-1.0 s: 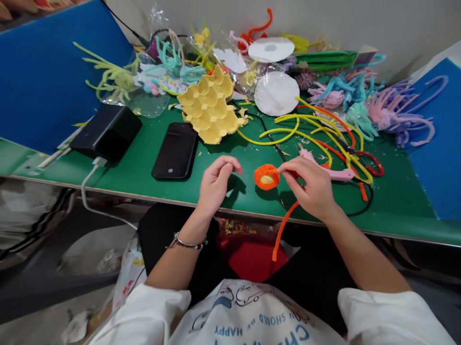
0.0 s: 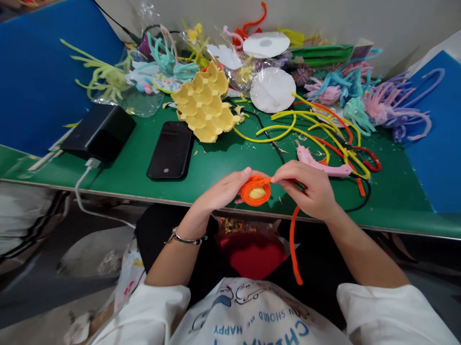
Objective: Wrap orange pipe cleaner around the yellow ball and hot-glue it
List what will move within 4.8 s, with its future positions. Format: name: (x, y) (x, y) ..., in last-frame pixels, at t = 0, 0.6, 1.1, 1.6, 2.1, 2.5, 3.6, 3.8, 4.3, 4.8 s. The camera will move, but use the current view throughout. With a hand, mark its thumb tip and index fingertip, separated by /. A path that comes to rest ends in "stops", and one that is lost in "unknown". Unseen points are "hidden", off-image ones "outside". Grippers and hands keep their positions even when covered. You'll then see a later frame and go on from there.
orange pipe cleaner coil with yellow ball: (256, 191) (271, 182) (271, 176) (274, 168) (279, 161) (282, 160) (279, 161) (279, 162) (274, 173) (267, 176)
black smartphone: (171, 149) (171, 149) (171, 149) (171, 149) (174, 141) (162, 144) stops
left hand: (255, 165)/(270, 186) (277, 178)/(279, 179) (278, 178)/(280, 176) (273, 149)/(279, 168) (193, 152)/(170, 135) (160, 135)/(142, 127) (156, 155)/(135, 135) (155, 148)/(135, 127) (288, 146)/(292, 160) (277, 156)/(287, 167)
right hand: (277, 181)/(269, 187) (287, 174)/(271, 176) (285, 172)/(269, 171) (266, 184)/(269, 150) (272, 175)/(280, 145) (275, 174)/(280, 146) (273, 174)/(278, 147) (272, 175)/(277, 148) (269, 186)/(267, 157) (264, 191)/(261, 158)

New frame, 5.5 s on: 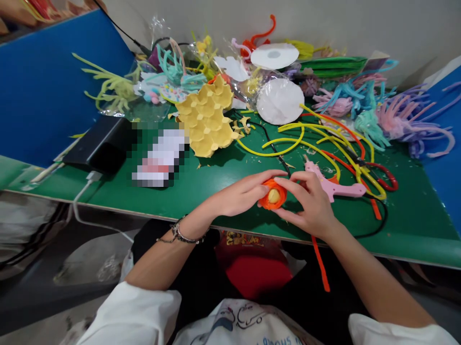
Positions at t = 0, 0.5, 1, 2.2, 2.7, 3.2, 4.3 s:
orange pipe cleaner coil with yellow ball: (272, 195) (274, 196) (276, 198) (265, 182) (264, 180) (263, 175) (264, 175)
pink hot glue gun: (328, 186) (328, 186) (328, 186) (328, 186) (328, 186) (328, 186) (362, 195)
left hand: (272, 186)/(288, 177) (270, 189)/(280, 190) (271, 193)/(284, 191) (265, 177)/(270, 173) (264, 178)/(269, 172) (260, 168)/(266, 163) (264, 163)/(269, 163)
right hand: (274, 204)/(270, 180) (275, 208)/(272, 182) (293, 190)/(282, 192) unknown

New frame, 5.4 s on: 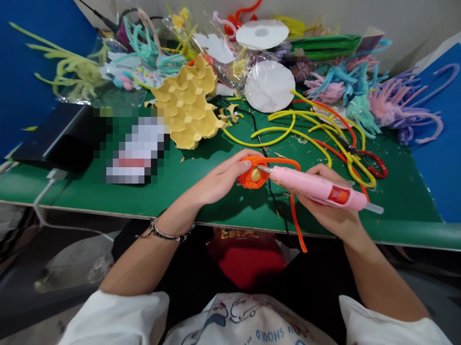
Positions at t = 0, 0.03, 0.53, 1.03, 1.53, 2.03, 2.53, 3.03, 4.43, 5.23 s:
orange pipe cleaner coil with yellow ball: (254, 173) (254, 174) (254, 171) (254, 169) (251, 165) (241, 153) (230, 149) (258, 183) (262, 198) (262, 189)
pink hot glue gun: (317, 188) (317, 188) (319, 181) (320, 181) (316, 183) (340, 171) (315, 178) (311, 182) stops
left hand: (256, 159)/(263, 162) (256, 159)/(263, 162) (255, 159)/(262, 161) (256, 157)/(261, 158) (254, 152)/(257, 157) (234, 138)/(241, 144) (220, 130)/(237, 138) (255, 178)/(261, 170) (261, 195)/(269, 186) (258, 189)/(266, 177)
right hand: (296, 189)/(308, 197) (295, 190)/(307, 196) (295, 186)/(308, 190) (297, 185)/(308, 189) (297, 189)/(311, 193) (311, 177)/(319, 175) (318, 186)/(314, 170) (281, 182)/(268, 161) (277, 193)/(264, 198) (280, 193)/(268, 192)

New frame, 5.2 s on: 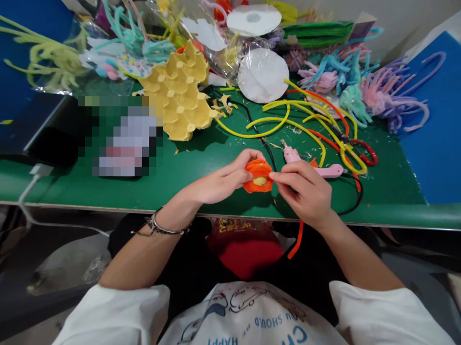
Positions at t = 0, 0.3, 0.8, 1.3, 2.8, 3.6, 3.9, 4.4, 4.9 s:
orange pipe cleaner coil with yellow ball: (259, 177) (260, 181) (265, 189) (263, 186) (267, 181) stops
left hand: (255, 178)/(262, 166) (264, 170)/(267, 160) (266, 178)/(277, 179) (259, 186)/(273, 178) (270, 183)/(280, 170) (260, 182)/(271, 173) (262, 192)/(275, 174) (262, 193)/(275, 174) (257, 192)/(273, 172)
right hand: (277, 180)/(265, 179) (277, 177)/(269, 179) (280, 178)/(269, 179) (281, 181)/(272, 182) (269, 195)/(268, 173) stops

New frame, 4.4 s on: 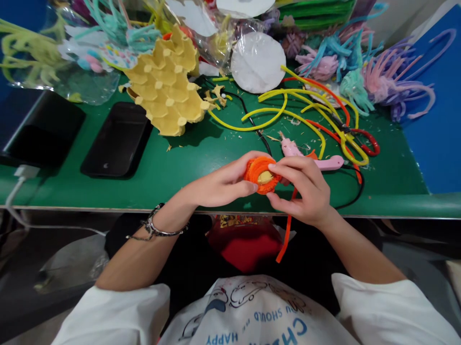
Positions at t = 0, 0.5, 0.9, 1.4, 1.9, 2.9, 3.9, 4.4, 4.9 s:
orange pipe cleaner coil with yellow ball: (263, 175) (262, 175) (262, 178) (264, 178) (260, 179) (260, 173) (258, 165) (256, 159) (254, 156)
left hand: (259, 189)/(273, 168) (254, 187)/(270, 166) (257, 183)/(272, 169) (258, 181)/(269, 166) (259, 181)/(266, 171) (256, 174)/(266, 165) (258, 162)/(260, 156) (253, 155)/(257, 146) (251, 147)/(259, 146)

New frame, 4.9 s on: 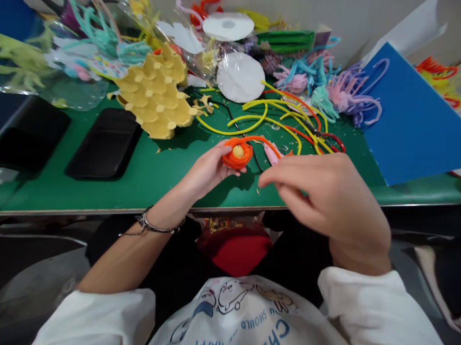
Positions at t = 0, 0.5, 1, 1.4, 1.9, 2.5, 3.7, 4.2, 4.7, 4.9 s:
orange pipe cleaner coil with yellow ball: (237, 153) (238, 152) (238, 150) (238, 150) (236, 150) (235, 149) (233, 156) (240, 163) (241, 165) (241, 167)
pink hot glue gun: (274, 156) (280, 161) (286, 162) (293, 163) (288, 170) (293, 170) (293, 151) (291, 146) stops
left hand: (234, 146)/(241, 145) (237, 139)/(242, 143) (236, 142)/(240, 141) (238, 142)/(244, 141) (238, 147)/(242, 139) (238, 144)/(237, 139) (230, 154)/(225, 146) (236, 165)/(234, 153) (240, 161)/(234, 155) (238, 165)/(234, 158)
right hand: (285, 171)/(266, 181) (295, 163)/(284, 154) unknown

